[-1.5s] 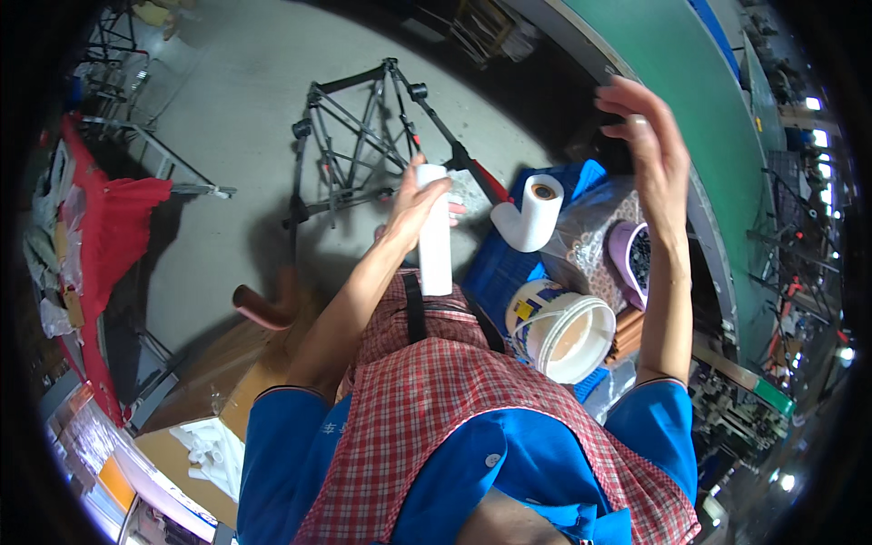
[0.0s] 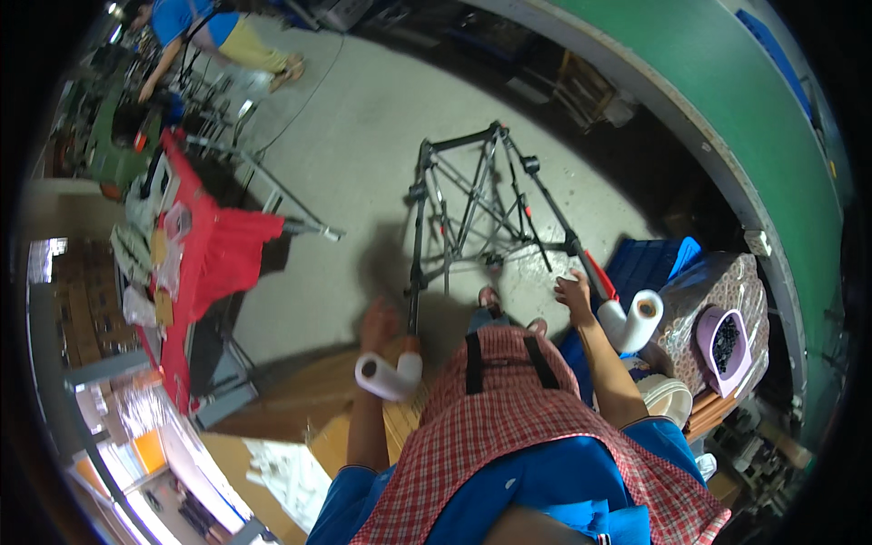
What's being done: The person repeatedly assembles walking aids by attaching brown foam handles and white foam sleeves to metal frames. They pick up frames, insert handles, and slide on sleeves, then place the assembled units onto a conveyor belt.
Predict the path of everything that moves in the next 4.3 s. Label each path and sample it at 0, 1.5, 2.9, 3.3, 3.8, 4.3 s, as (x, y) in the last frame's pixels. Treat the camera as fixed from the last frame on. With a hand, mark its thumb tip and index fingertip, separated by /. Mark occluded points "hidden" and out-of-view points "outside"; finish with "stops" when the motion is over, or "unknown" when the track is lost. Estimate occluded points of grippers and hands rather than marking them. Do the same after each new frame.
black metal folding frame: (477, 204) (749, 28) hidden hidden hidden hidden

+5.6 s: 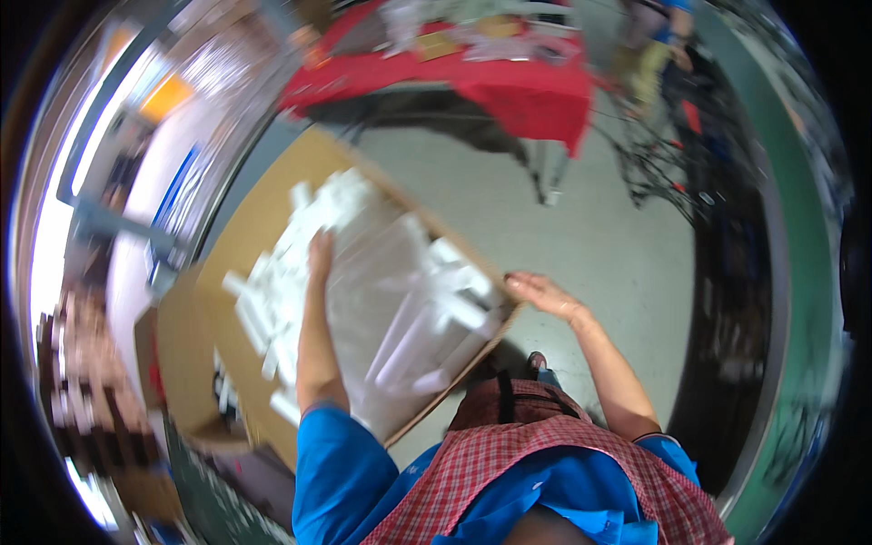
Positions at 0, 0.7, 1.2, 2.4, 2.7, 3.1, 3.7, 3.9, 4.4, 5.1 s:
black metal folding frame: (657, 161) (657, 161) (657, 161) (657, 161) (657, 161) (657, 161) (657, 161) (657, 161) (728, 344) (719, 336)
small black end cap: hidden hidden hidden hidden hidden hidden (734, 439) (735, 431) (734, 426) (733, 419)
left hand: (329, 233)/(321, 228) (418, 93)/(416, 108) (681, 106)/(673, 103) (775, 272)/(766, 278) (741, 371)/(727, 383) (742, 392)/(730, 402) (728, 439)/(742, 434) (731, 434)/(741, 429) (712, 321)/(705, 329) (688, 251)/(685, 249)
right hand: (510, 283)/(508, 278) (599, 457)/(592, 462) (637, 411)/(631, 413) (668, 514)/(674, 515) (669, 513)/(670, 512) (668, 529)/(668, 526) (738, 441)/(738, 431) (738, 435)/(739, 423) (741, 417)/(743, 415) (731, 414)/(739, 414)

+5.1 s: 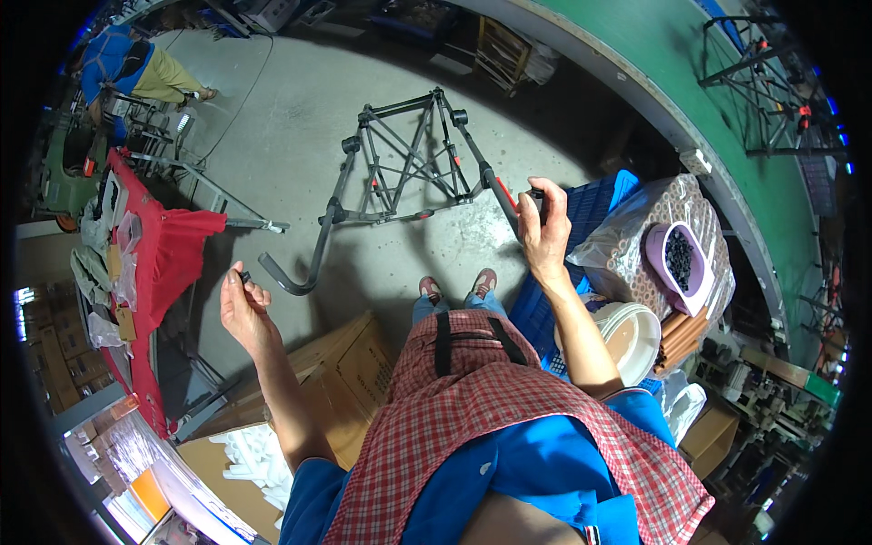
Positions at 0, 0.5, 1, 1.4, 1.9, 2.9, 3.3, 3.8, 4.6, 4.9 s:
black metal folding frame: (406, 161) (408, 163) (399, 164) (391, 170) (520, 253) (471, 216) (450, 204) (447, 188) (410, 174) (410, 174)
small black end cap: (244, 277) (263, 243) (268, 251) hidden hidden hidden hidden hidden hidden hidden
brown foam handle grip: hidden hidden hidden hidden hidden hidden (612, 392) (653, 414) (651, 363) (664, 314)
brown foam handle grip: hidden hidden hidden hidden hidden hidden (602, 396) (637, 431) (637, 379) (704, 331)
left hand: (230, 275)/(237, 263) (254, 235)/(254, 229) (250, 240)/(274, 240) (267, 256)/(274, 242) (232, 251)/(226, 225) (493, 130)/(486, 123) (496, 145)/(490, 137) (519, 162)/(510, 150) (567, 213)/(568, 187) (624, 330)/(642, 287)
right hand: (523, 196)/(535, 178) (531, 190)/(533, 181) (530, 187)/(533, 176) (533, 192)/(536, 179) (540, 226)/(581, 194) (600, 359)/(597, 374) (611, 389)/(613, 397) (651, 406)/(652, 408) (649, 373)/(649, 367) (644, 325)/(654, 305)

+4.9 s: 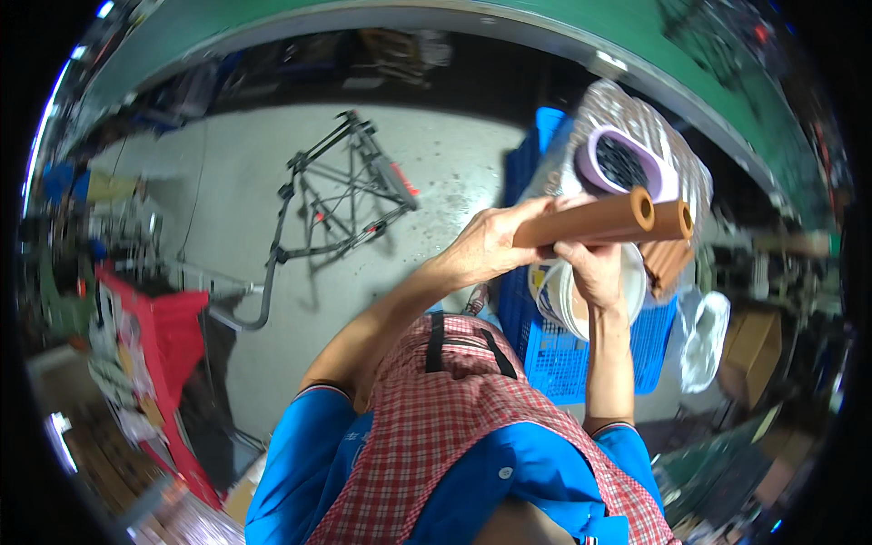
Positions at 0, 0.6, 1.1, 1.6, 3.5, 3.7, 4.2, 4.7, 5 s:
black metal folding frame: (341, 191) (338, 184) (316, 180) (321, 177) (310, 155) (299, 173) (296, 215) (286, 221) (285, 225)
brown foam handle grip: (583, 221) (379, 178) (333, 126) (337, 143) (367, 117) (171, 242) (223, 235) (265, 299) (275, 310)
brown foam handle grip: (651, 222) (298, 117) (381, 165) (385, 183) (465, 155) (471, 162) stops
left hand: (544, 257)/(550, 203) (416, 181)/(424, 184) (360, 161)/(369, 166) (384, 161)/(401, 164) (403, 136)/(414, 140) (195, 245)/(217, 228) (263, 267)/(268, 273) (286, 288)/(295, 297) (295, 304)/(306, 303)
right hand: (554, 241)/(559, 215) (343, 129)/(360, 142) (414, 208)/(427, 187) (424, 206)/(409, 209) (477, 168)/(456, 179) (433, 221)/(420, 241) (314, 289)/(313, 299) (324, 283)/(312, 298) (325, 295)/(315, 304)

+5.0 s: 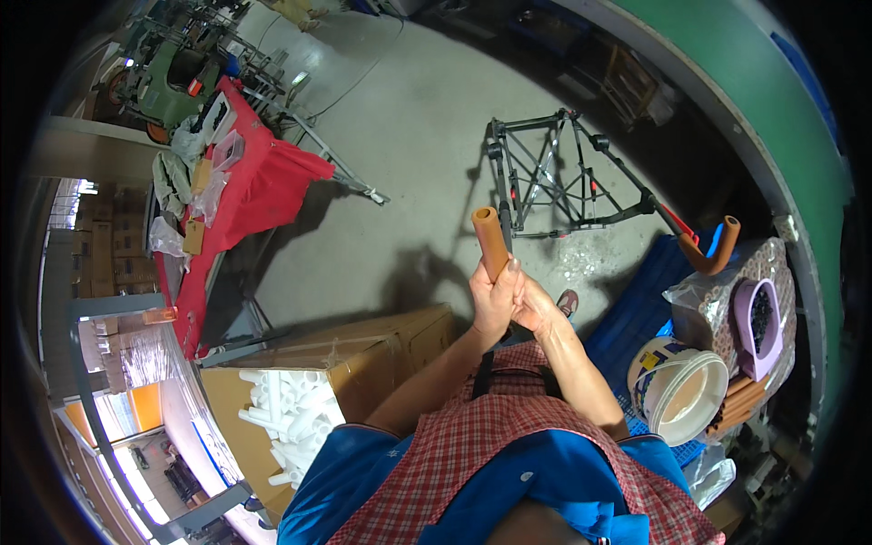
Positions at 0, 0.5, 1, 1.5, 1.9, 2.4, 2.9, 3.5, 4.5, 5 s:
black metal folding frame: (556, 177) (552, 174) (545, 171) (540, 175) (509, 195) (523, 192) (525, 185) (533, 180) stops
brown foam handle grip: (493, 248) (511, 265) (502, 251) (493, 268) (507, 270) (519, 272) (524, 268) (507, 280) stops
white foam sleeve: hidden hidden hidden hidden hidden (316, 435) (276, 423) (266, 436) (695, 402) (718, 405)
white foam sleeve: hidden hidden hidden hidden hidden hidden hidden (274, 453) (678, 410) (697, 421)
left hand: (508, 255)/(513, 260) (494, 217)/(518, 245) (504, 246)/(514, 290) (533, 263)/(514, 235) (552, 245)/(541, 239) (339, 433)/(310, 422) (298, 424)/(278, 419) (253, 442)/(253, 430) (659, 343)/(659, 339) (704, 352)/(710, 346)
right hand: (508, 259)/(490, 260) (522, 264)/(504, 264) (503, 264)/(504, 284) (519, 249)/(507, 257) (534, 233)/(522, 244) (533, 219)/(515, 232) (539, 216)/(521, 227) (533, 250)/(521, 261) (699, 413)/(712, 415) (722, 414)/(733, 409)

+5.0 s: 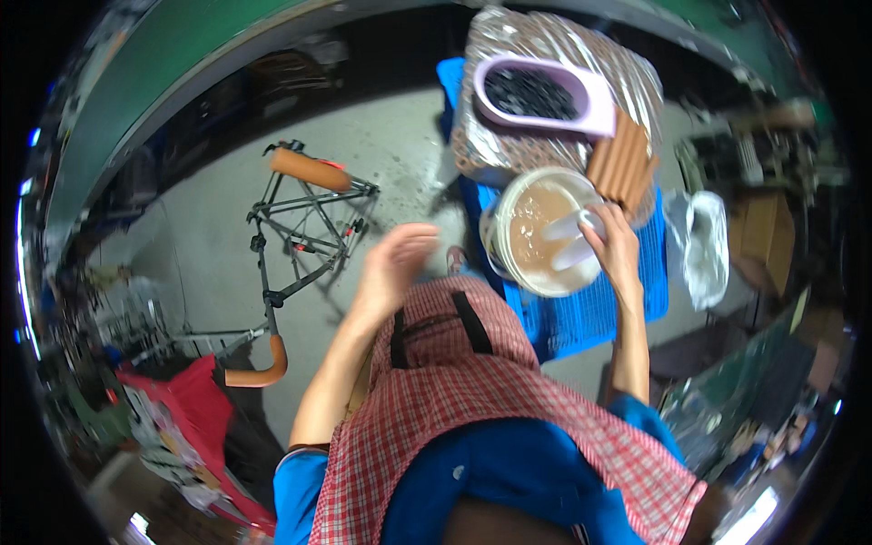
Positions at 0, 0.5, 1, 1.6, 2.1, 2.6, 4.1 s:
black metal folding frame: (311, 225) (311, 225) (289, 210) (178, 264) (253, 242) (253, 248) (213, 236)
brown foam handle grip: (262, 373) (262, 373) (262, 373) (262, 373) (279, 362) hidden hidden
brown foam handle grip: (311, 169) (311, 169) (370, 166) (334, 179) (297, 194) (297, 194) outside
white foam sleeve: (570, 225) (275, 228) (367, 199) (214, 315) (189, 375) (263, 367) hidden
white foam sleeve: (576, 251) (332, 93) (333, 169) (299, 185) (302, 176) (302, 176) hidden
left hand: (431, 246)/(440, 228) (255, 206)/(269, 188) (323, 172)/(349, 157) (191, 293)/(171, 285) (151, 369)/(143, 365) (266, 358)/(237, 362) (89, 253)/(100, 272)
right hand: (586, 226)/(594, 208) (273, 43)/(253, 14) (279, 164)/(280, 145) (252, 179)/(253, 172) (291, 322)/(297, 343) (289, 324)/(293, 341) (218, 78)/(232, 94)

